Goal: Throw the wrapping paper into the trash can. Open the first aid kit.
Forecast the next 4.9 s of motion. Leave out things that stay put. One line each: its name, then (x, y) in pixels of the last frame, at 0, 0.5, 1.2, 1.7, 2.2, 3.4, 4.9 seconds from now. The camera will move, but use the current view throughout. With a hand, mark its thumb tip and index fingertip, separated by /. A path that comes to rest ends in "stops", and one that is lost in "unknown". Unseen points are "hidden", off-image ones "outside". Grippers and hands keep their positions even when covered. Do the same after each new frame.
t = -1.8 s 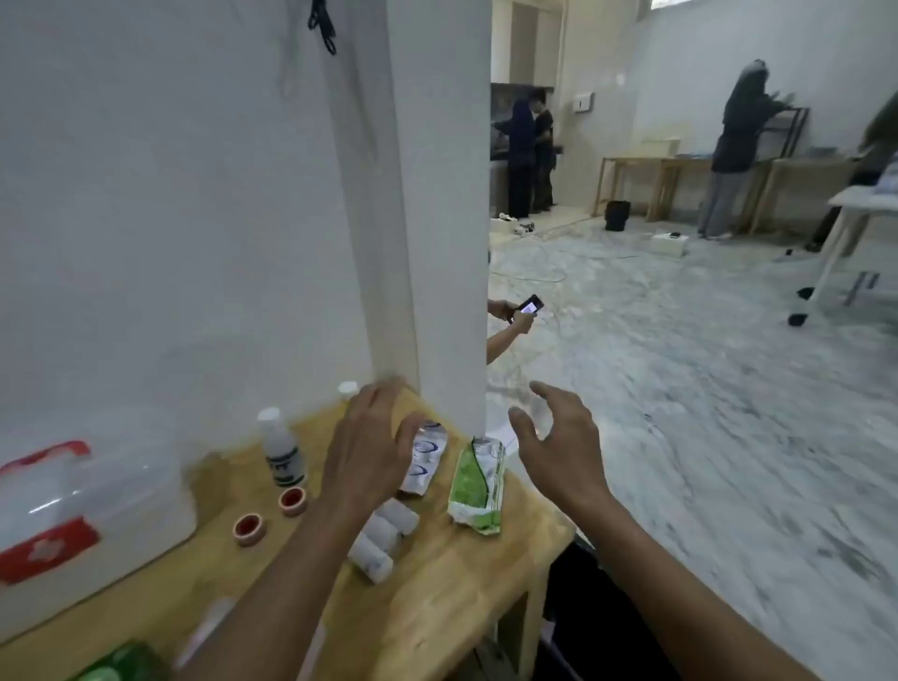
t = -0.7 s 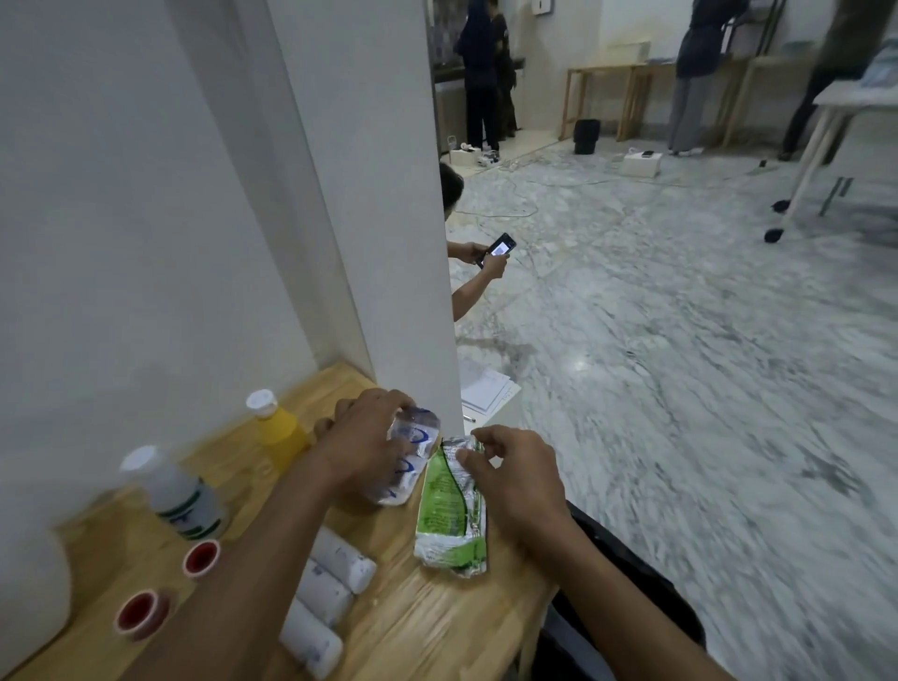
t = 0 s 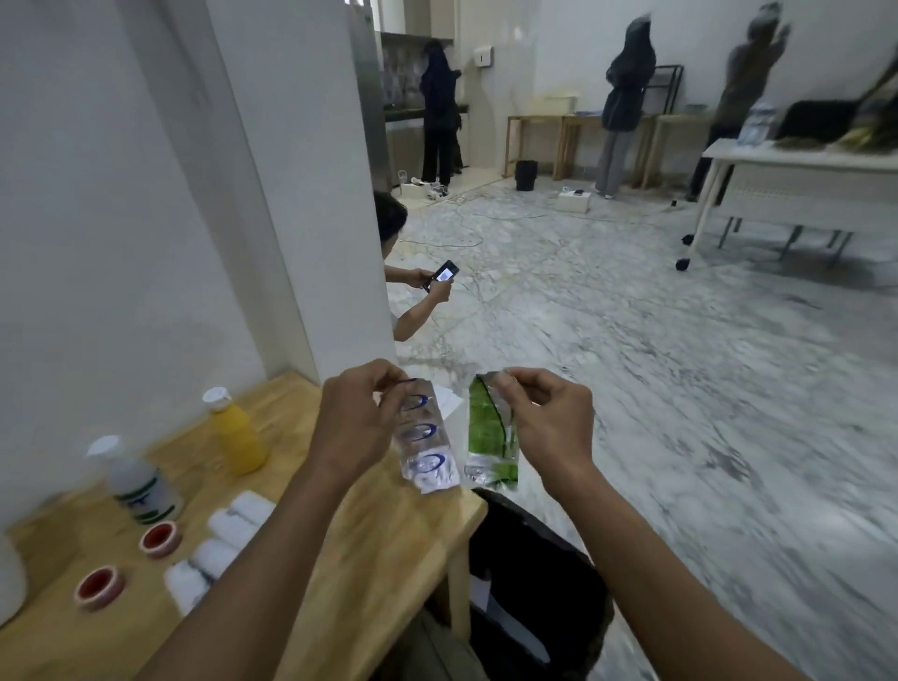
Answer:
silver and blue foil wrapper: (424, 437) (559, 480) (523, 565) (521, 615) (521, 615) hidden hidden
green foil wrapper: (490, 433) (641, 481) (573, 546) hidden hidden hidden hidden
first aid kit with clear lid and red latch: (8, 579) (8, 579) (8, 579) (8, 579) (8, 579) (8, 579) outside
left hand: (408, 380)/(409, 386) (562, 430)/(563, 439) (524, 512)/(527, 516) (529, 509)/(518, 494) (561, 472)/(546, 449) outside outside
right hand: (496, 373)/(500, 377) (632, 426)/(634, 427) (577, 514)/(576, 515) (565, 507)/(574, 503) (597, 462)/(606, 456) (35, 679)/(30, 667) outside

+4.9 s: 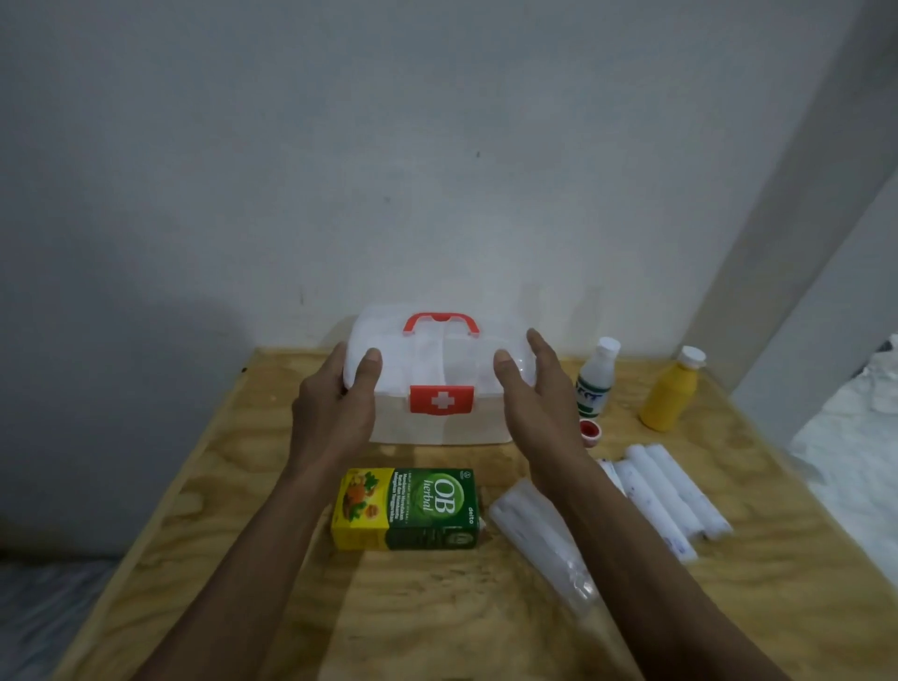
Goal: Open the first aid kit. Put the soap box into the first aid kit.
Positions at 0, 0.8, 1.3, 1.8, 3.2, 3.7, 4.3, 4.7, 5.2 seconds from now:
first aid kit with clear lid and red latch: (441, 379) (447, 379) (443, 379) (439, 382) (443, 361) stops
green and yellow OB Herbal box: (406, 508) (406, 508) (406, 508) (406, 508) (406, 508) (406, 508) (406, 508) (408, 504) (506, 423)
left hand: (369, 350)/(369, 335) (418, 315)/(399, 293) (416, 316)/(398, 293) (396, 322)/(390, 299) (415, 361)/(382, 322) (414, 363)/(387, 329) (415, 363)/(397, 340) stops
right hand: (506, 348)/(533, 322) (454, 382)/(513, 403) (444, 384)/(481, 374) (450, 388)/(457, 371) (454, 182)/(464, 160) (463, 183)/(469, 171) (450, 484)/(455, 427) (413, 529)/(413, 460) (522, 461)/(514, 379)

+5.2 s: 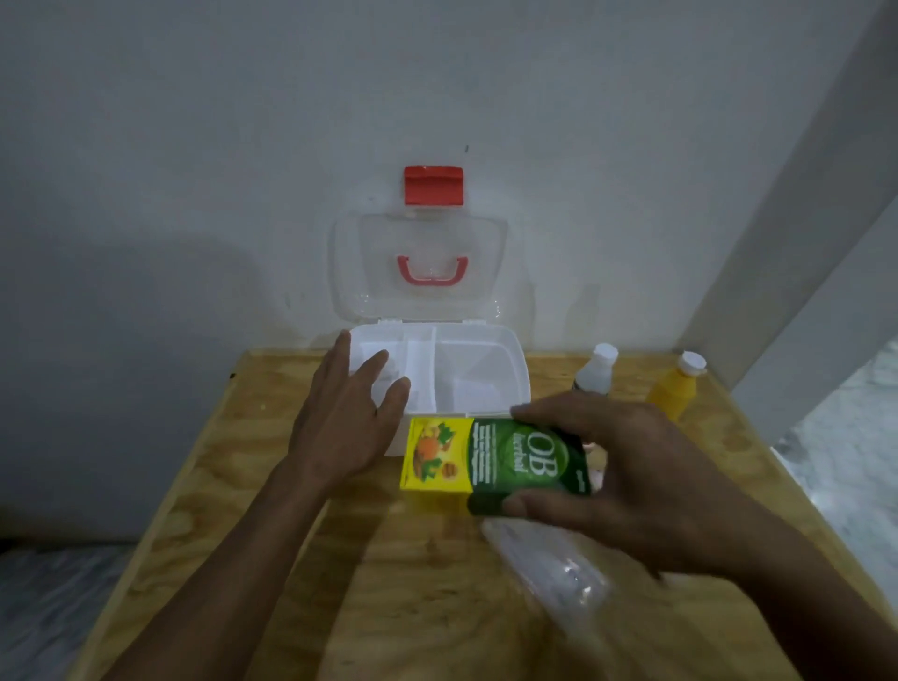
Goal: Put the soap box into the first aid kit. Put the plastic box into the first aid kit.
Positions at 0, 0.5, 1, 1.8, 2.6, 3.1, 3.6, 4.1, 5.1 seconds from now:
green and yellow OB Herbal box: (494, 462) (497, 348) (464, 378) (460, 396) (448, 401) stops
clear plastic box: (550, 569) (550, 569) (550, 569) (550, 569) (550, 569) (550, 569) (550, 569) (538, 555) (538, 393)
right hand: (508, 514)/(503, 412) (488, 357)/(492, 302) (449, 381)/(454, 338) (461, 357)/(439, 336) (431, 361)/(430, 311) (430, 363)/(424, 315) (542, 441)/(553, 395) (522, 592)/(558, 530) (535, 421)/(557, 359)

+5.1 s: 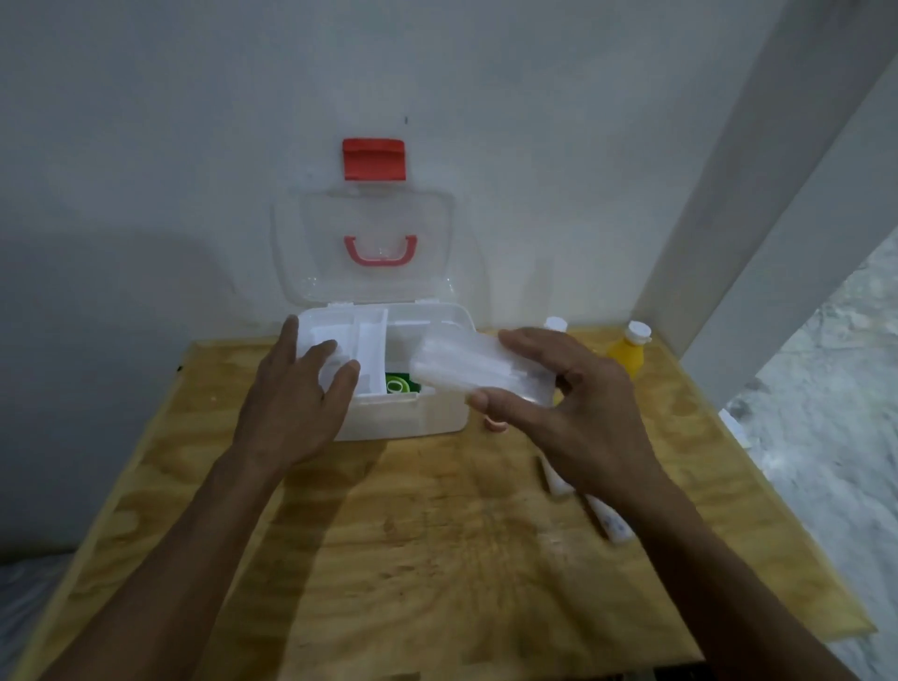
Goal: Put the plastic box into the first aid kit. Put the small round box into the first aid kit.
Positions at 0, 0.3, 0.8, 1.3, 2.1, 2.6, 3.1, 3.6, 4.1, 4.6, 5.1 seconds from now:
clear plastic box: (481, 368) (445, 325) (420, 344) (420, 345) (411, 348) (402, 352) hidden hidden hidden hidden hidden
left hand: (352, 359)/(333, 339) (352, 363)/(332, 340) (353, 362)/(332, 337) (352, 362)/(333, 338) (353, 362)/(331, 338) (353, 361)/(333, 336) (353, 362)/(333, 337) (350, 360)/(332, 337) (349, 362)/(333, 337) (350, 360)/(326, 334) (515, 446)/(506, 423)
right hand: (474, 394)/(499, 333) (435, 339)/(454, 283) (404, 360)/(414, 310) (406, 364)/(416, 317) (412, 372)/(419, 326) (398, 337)/(395, 307) (363, 327)/(372, 297) (367, 331)/(371, 301) (375, 329)/(375, 306) (534, 331)/(524, 318) (542, 408)/(547, 396)

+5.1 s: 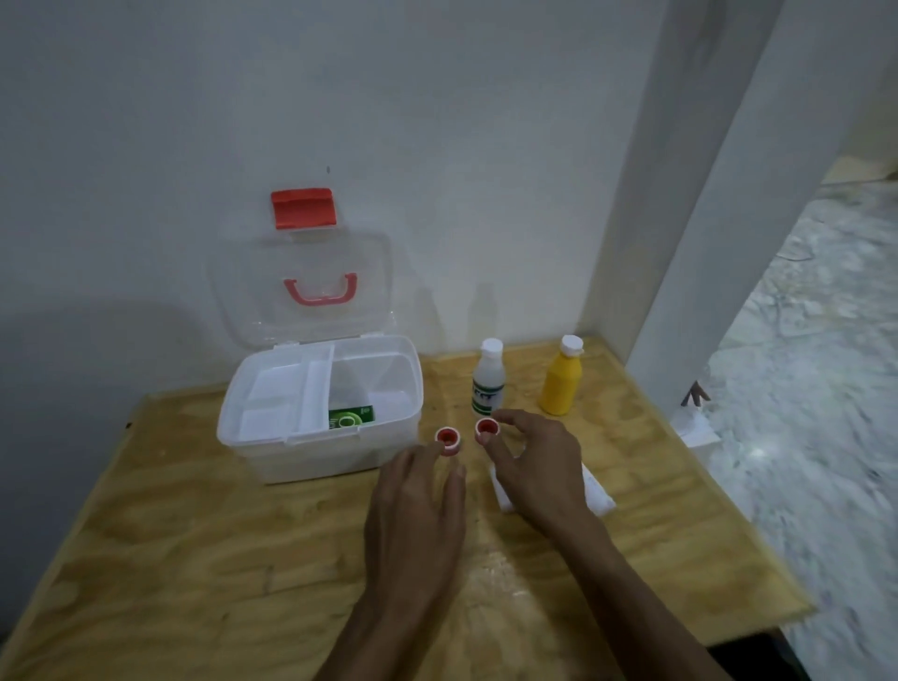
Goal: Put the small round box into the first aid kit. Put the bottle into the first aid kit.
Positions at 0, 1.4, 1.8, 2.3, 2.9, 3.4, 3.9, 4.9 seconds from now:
small round red and white container: (448, 440) (401, 477) (247, 402) (254, 368) (261, 380) (260, 380) (257, 382) (253, 385)
small round red and white container: (487, 428) (461, 442) (352, 374) (280, 351) (282, 368) stops
left hand: (456, 468)/(448, 445) (401, 492)/(405, 483) (245, 411)/(246, 409) (253, 366)/(251, 367) (264, 376)/(254, 373) (255, 375)/(248, 367) (323, 366)/(311, 339) (503, 359)/(497, 336)
right hand: (484, 427)/(490, 414) (454, 452)/(459, 450) (340, 384)/(348, 385) (270, 355)/(278, 349) (269, 368)/(279, 357) (269, 370)/(277, 356) (384, 339)/(384, 324) (555, 357)/(570, 338)

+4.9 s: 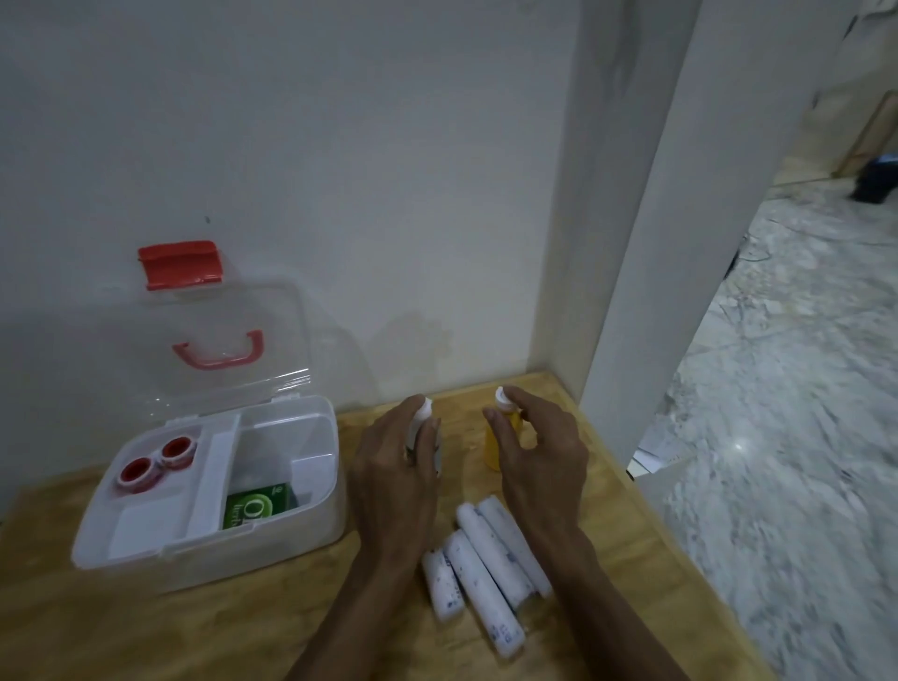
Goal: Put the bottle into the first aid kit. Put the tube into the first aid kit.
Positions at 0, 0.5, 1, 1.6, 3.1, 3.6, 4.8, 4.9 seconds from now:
white bottle with green label: (422, 434) (432, 438) (240, 451) (241, 426) (275, 456) hidden (269, 451) (269, 451)
yellow bottle with white cap: (501, 428) (500, 429) (355, 427) (290, 425) (304, 465) (307, 458) stops
short white tube roll: (442, 584) (442, 584) (442, 584) (442, 584) (442, 584) (442, 584) (421, 575) (412, 577)
left hand: (429, 424)/(422, 397) (435, 420)/(424, 393) (224, 405)/(201, 368) (229, 381)/(216, 356) (265, 420)/(273, 400) (290, 487)/(281, 453) (426, 588)/(436, 555) (415, 591)/(421, 555)
right hand: (492, 414)/(506, 392) (501, 403)/(512, 383) (345, 385)/(354, 357) (274, 395)/(284, 370) (285, 446)/(295, 424) (454, 489)/(455, 464) (476, 614)/(480, 587) (471, 614)/(475, 585)

